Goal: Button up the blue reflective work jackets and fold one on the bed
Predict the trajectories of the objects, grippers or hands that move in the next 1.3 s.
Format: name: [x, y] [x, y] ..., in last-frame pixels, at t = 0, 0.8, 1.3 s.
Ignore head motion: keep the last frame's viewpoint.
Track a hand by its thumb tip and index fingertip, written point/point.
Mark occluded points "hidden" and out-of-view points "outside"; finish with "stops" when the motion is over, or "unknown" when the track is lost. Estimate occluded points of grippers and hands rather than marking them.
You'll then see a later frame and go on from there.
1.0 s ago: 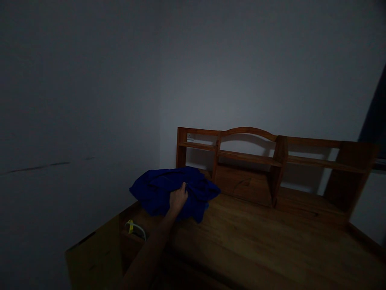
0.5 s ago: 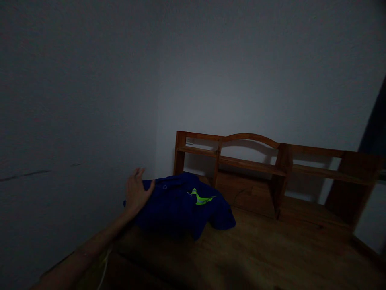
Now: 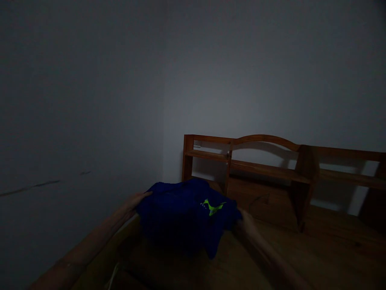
dark blue work jacket with reflective stripes: [187, 216] [198, 219] [195, 209]
left hand: [154, 192]/[155, 195] [206, 186]/[206, 180] [158, 176]/[159, 180]
right hand: [234, 211]/[233, 209] [218, 212]/[217, 203] [252, 187]/[247, 187]

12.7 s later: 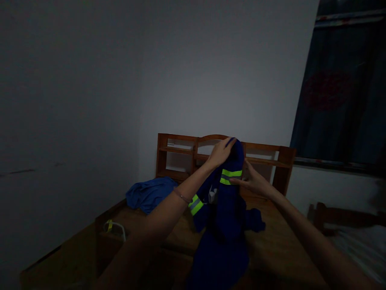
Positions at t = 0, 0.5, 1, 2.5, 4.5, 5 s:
dark blue work jacket with reflective stripes: [224, 211] [223, 207] [221, 186] [219, 222] [212, 220] [213, 220]
left hand: [235, 140]/[237, 143] [200, 187]/[197, 177] unknown
right hand: [239, 180]/[243, 165] [247, 150]/[242, 152] [266, 134]/[269, 128] [238, 212]/[239, 205] [226, 205]/[217, 196] [235, 198]/[234, 196]

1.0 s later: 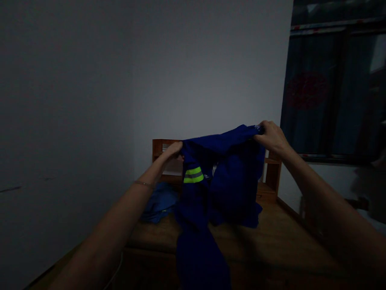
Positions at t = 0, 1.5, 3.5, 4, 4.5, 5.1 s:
dark blue work jacket with reflective stripes: [217, 185] [218, 222] [212, 220] [213, 220] [212, 223] [213, 226]
right hand: [253, 134]/[256, 129] [236, 210]/[237, 203] [224, 205]/[215, 196] [232, 196]/[231, 194] [223, 204]/[219, 197] [220, 202]/[221, 201]

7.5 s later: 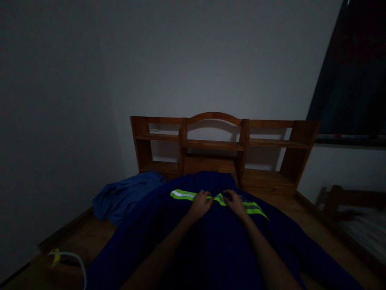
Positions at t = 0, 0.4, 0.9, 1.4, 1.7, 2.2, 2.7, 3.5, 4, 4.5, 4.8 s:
left hand: [212, 198]/[211, 197] [208, 198]/[205, 190] [212, 211]/[213, 207] [212, 205]/[210, 204] [213, 198]/[212, 197] [213, 204]/[214, 201] stops
right hand: [225, 198]/[224, 193] [225, 201]/[224, 193] [222, 209]/[218, 211] [220, 203]/[217, 203] [220, 201]/[218, 201] [219, 203]/[218, 203] [218, 202]/[217, 202] [217, 203]/[214, 202] [216, 203]/[214, 198] [217, 204]/[215, 201] [217, 204]/[216, 202]

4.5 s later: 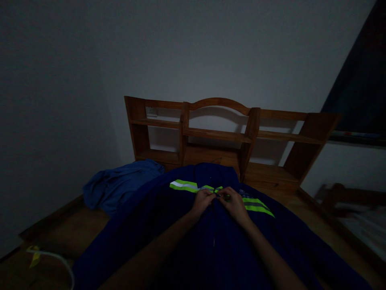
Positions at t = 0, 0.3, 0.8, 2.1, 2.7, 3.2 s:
left hand: [218, 195]/[213, 197] [216, 197]/[214, 196] [214, 196]/[212, 194] [220, 199]/[216, 191] [217, 200]/[221, 196] [185, 188]/[180, 172]
right hand: [220, 198]/[218, 194] [220, 198]/[219, 196] [220, 199]/[219, 197] [221, 194]/[221, 195] [220, 196]/[220, 197] [260, 196]/[263, 185]

